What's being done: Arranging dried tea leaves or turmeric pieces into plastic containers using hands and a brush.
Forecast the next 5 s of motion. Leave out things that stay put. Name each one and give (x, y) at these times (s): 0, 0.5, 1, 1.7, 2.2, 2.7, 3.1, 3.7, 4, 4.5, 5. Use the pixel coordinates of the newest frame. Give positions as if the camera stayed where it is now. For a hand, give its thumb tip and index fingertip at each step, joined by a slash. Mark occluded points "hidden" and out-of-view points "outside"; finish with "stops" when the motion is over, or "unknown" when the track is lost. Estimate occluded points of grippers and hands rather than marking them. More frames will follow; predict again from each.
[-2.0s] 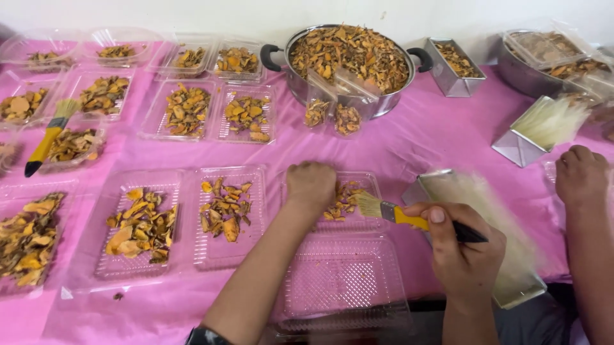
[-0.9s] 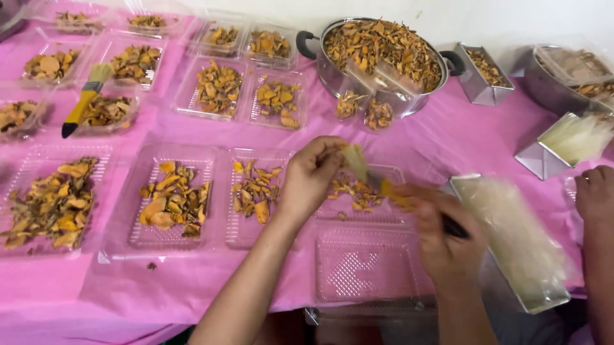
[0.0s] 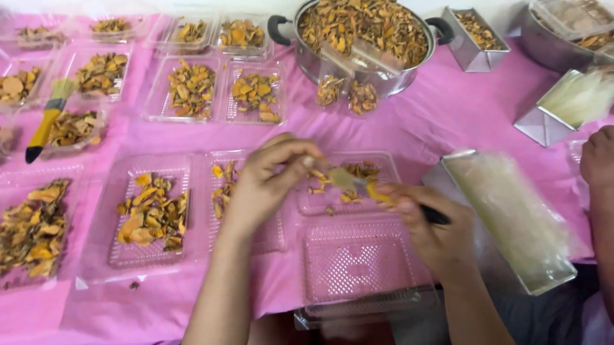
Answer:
yellow paintbrush with black handle tip: (386, 197) (456, 198) (444, 197) (429, 185) (394, 198) (381, 194) (392, 200) (399, 186) (417, 136) (397, 135) (391, 144)
broad orange turmeric slice: (274, 182) (252, 203) (252, 203) (252, 203) (252, 203) (252, 203) (252, 203) (252, 203) (252, 203) hidden hidden
small dried turmeric piece: hidden hidden hidden (325, 150) (324, 150) (325, 153) (317, 156) (298, 150) (248, 147) hidden hidden
left hand: (312, 166)/(321, 159) (330, 182)/(335, 169) (331, 166)/(334, 175) (328, 159)/(325, 143) (325, 160)/(328, 149) (326, 162)/(329, 150) (318, 160)/(322, 146) (293, 151)/(297, 136) (246, 154)/(250, 147) (313, 195)/(308, 187) (311, 191)/(307, 189)
right hand: (403, 200)/(392, 200) (502, 209)/(479, 199) (490, 209)/(462, 198) (459, 191)/(431, 184) (412, 186)/(392, 188) (404, 191)/(391, 200) (404, 188)/(391, 197) (412, 180)/(398, 184) (450, 114)/(431, 131) (419, 112)/(404, 129) (406, 119)/(387, 136)

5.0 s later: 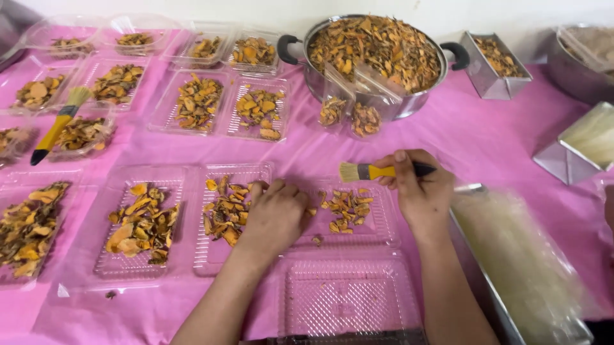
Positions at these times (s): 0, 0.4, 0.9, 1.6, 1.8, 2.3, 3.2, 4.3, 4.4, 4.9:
yellow paintbrush with black handle tip: (386, 172) (379, 175) (379, 217) (343, 220) (391, 205) (416, 224) (367, 231) (430, 236) (431, 241) (393, 243)
small dried turmeric piece: hidden (312, 189) (309, 182) (298, 176) hidden hidden hidden hidden hidden hidden
left hand: (305, 211)/(302, 208) (309, 200)/(308, 191) (309, 186)/(315, 179) (295, 183)/(304, 172) (251, 189)/(245, 190) (294, 214)/(291, 216) (308, 184)/(319, 180) (320, 239)/(327, 231) (320, 251)/(320, 249) (312, 194)/(316, 183)
right hand: (402, 147)/(383, 162) (392, 154)/(378, 167) (396, 222)/(381, 212) (356, 225)/(344, 213) (403, 207)/(388, 195) (439, 232)/(426, 224) (372, 247)/(364, 230) (470, 258)/(452, 248) (475, 263)/(456, 251) (410, 278)/(390, 257)

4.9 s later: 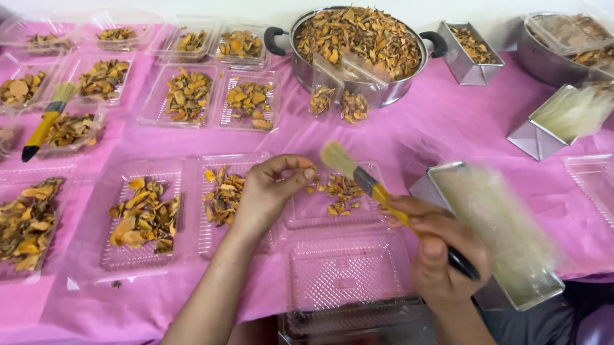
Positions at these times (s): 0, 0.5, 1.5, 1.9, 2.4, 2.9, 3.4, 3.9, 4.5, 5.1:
yellow paintbrush with black handle tip: (391, 206) (423, 208) (389, 200) (365, 209) (398, 203) (373, 206) (422, 205) (416, 208) (411, 202) (408, 197)
small dried turmeric piece: hidden hidden (330, 169) (307, 157) hidden hidden hidden hidden hidden hidden
left hand: (312, 173)/(315, 163) (281, 186)/(274, 184) (325, 171)/(331, 165) (304, 161)/(310, 151) (321, 221)/(307, 227) (314, 169)/(313, 147) (318, 197)/(315, 188) (337, 199)/(325, 208) (322, 172)/(331, 163) (243, 194)/(251, 197)
right hand: (408, 234)/(389, 220) (459, 226)/(441, 217) (410, 212)/(399, 207) (372, 209)/(362, 203) (424, 208)/(413, 205) (395, 227)/(385, 220) (451, 209)/(438, 208) (447, 213)/(435, 214) (425, 217)/(407, 213) (430, 208)/(417, 202)

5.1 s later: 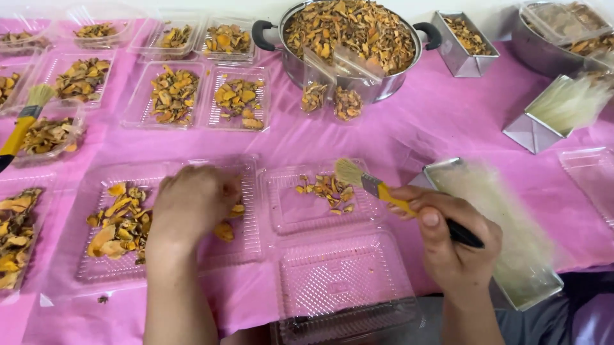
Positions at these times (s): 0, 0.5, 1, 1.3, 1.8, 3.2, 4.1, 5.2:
yellow paintbrush with black handle tip: (400, 201) (407, 205) (408, 209) (402, 211) (373, 196) (408, 213) (414, 217) (363, 205)
left hand: (231, 200)/(240, 202) (293, 194)/(300, 191) (292, 198)/(296, 200) (301, 192)/(301, 197) (299, 169)/(304, 156) (292, 195)/(298, 194) (323, 205)/(311, 194) (306, 175)/(315, 165)
right hand: (423, 214)/(410, 206) (438, 214)/(425, 210) (437, 218)/(425, 215) (427, 218)/(415, 213) (390, 212)/(377, 209) (430, 218)/(420, 216) (438, 218)/(427, 219) (391, 220)/(375, 220)

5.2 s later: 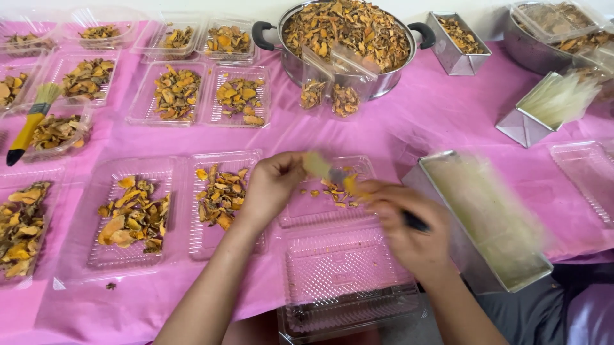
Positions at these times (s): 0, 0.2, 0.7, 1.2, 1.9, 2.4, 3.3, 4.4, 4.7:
yellow paintbrush with black handle tip: (361, 190) (371, 184) (394, 185) (407, 195) (355, 204) (400, 191) (379, 192) (412, 198) (372, 203)
left hand: (306, 168)/(315, 158) (301, 161)/(307, 150) (299, 187)/(290, 186) (294, 193)/(299, 195) (296, 165)/(299, 153) (327, 200)/(329, 193) (312, 170)/(318, 178) (309, 189)/(308, 193) (316, 170)/(324, 159)
right hand: (387, 203)/(373, 205) (385, 200)/(374, 197) (414, 190)/(408, 187) (428, 197)/(421, 196) (361, 212)/(355, 204) (426, 186)/(413, 189) (390, 207)/(379, 201) (441, 207)/(430, 201) (387, 208)/(376, 206)

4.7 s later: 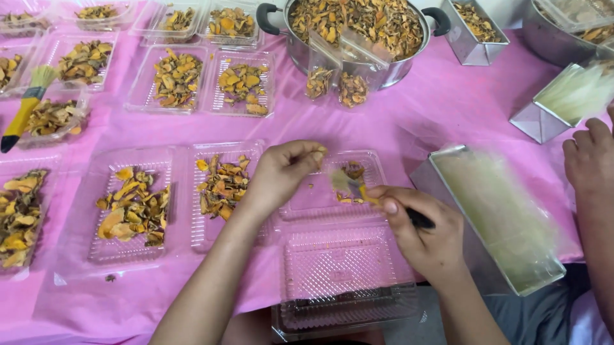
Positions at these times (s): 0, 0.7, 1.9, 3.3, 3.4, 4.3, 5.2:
yellow paintbrush with black handle tip: (378, 199) (418, 194) (397, 196) (405, 196) (396, 197) (388, 199) (416, 207)
left hand: (319, 162)/(327, 151) (245, 179)/(254, 183) (315, 150)/(313, 128) (319, 175)/(308, 186) (314, 172)/(311, 178) (307, 160)/(308, 170) (225, 182)/(222, 180)
right hand: (394, 205)/(382, 203) (442, 206)/(427, 199) (420, 215)/(405, 210) (435, 209)/(422, 204) (419, 216)/(406, 207) (416, 220)/(403, 212) (458, 210)/(441, 212)

